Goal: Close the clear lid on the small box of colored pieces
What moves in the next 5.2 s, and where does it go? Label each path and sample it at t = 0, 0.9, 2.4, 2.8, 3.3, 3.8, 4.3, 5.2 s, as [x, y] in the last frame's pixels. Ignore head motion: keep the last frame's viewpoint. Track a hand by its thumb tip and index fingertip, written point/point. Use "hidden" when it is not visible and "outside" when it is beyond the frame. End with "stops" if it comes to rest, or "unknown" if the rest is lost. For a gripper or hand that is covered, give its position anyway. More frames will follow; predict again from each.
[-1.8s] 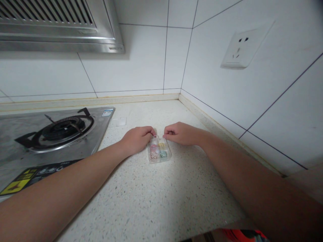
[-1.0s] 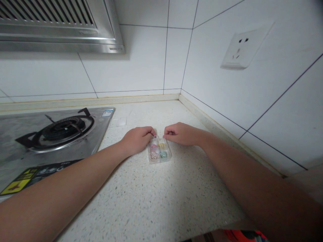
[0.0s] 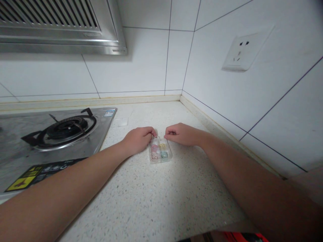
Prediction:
clear plastic lid: [121, 122] [121, 121] [156, 123] [157, 125] [157, 123] [159, 121] stops
left hand: [150, 135]/[156, 137] [121, 128]/[122, 115] [157, 119]/[160, 116] [152, 116]/[161, 116] [151, 115]/[159, 113] [148, 114]/[152, 110] [149, 119]/[150, 118] [149, 122]/[151, 121]
right hand: [166, 137]/[170, 140] [166, 137]/[169, 140] [165, 127]/[164, 126] [163, 130]/[165, 113] [161, 136]/[160, 111] [163, 133]/[163, 109] stops

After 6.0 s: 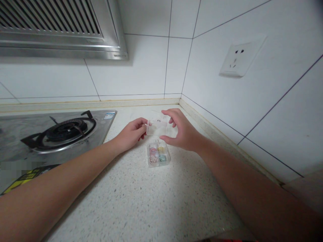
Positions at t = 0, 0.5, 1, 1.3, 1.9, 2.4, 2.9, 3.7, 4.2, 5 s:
left hand: [149, 128]/[150, 128] [149, 129]/[151, 128] [150, 128]/[152, 129] [151, 129]/[152, 131] [151, 130]/[153, 131] [152, 130]/[153, 132] [153, 130]/[153, 133] stops

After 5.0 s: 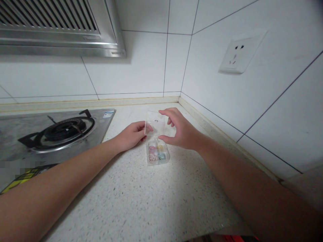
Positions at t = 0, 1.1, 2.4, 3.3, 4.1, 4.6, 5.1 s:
clear plastic lid: [155, 124] [155, 124] [170, 113] [158, 142] [157, 147] stops
right hand: [161, 137]/[159, 113] [161, 138]/[158, 113] [174, 114]/[162, 112] [167, 153]/[159, 135] [166, 160]/[158, 140] [167, 163]/[159, 142] [167, 164]/[159, 142]

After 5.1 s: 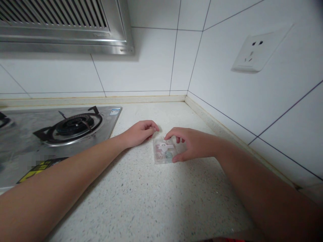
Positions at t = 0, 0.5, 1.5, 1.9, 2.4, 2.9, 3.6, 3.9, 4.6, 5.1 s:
small clear box of colored pieces: [165, 152] [165, 152] [165, 153] [166, 149] [166, 145] [166, 145] [166, 145] [166, 145] [167, 143] [167, 141]
clear plastic lid: [165, 148] [165, 148] [165, 149] [166, 145] [166, 141] stops
left hand: [157, 130]/[160, 132] [160, 138]/[155, 141] [159, 140]/[153, 142] [160, 139]/[158, 139] [161, 155]/[160, 137] [161, 155]/[159, 137] [160, 155]/[160, 137] [160, 156]/[159, 137] [160, 157]/[157, 141] [160, 154]/[159, 139]
right hand: [174, 164]/[166, 141] [175, 164]/[166, 141] [174, 164]/[167, 141] [173, 160]/[168, 139] [174, 155]/[169, 134] [173, 156]/[169, 135] [175, 155]/[168, 135] [174, 155]/[168, 134] [175, 155]/[169, 132] [175, 156]/[170, 131]

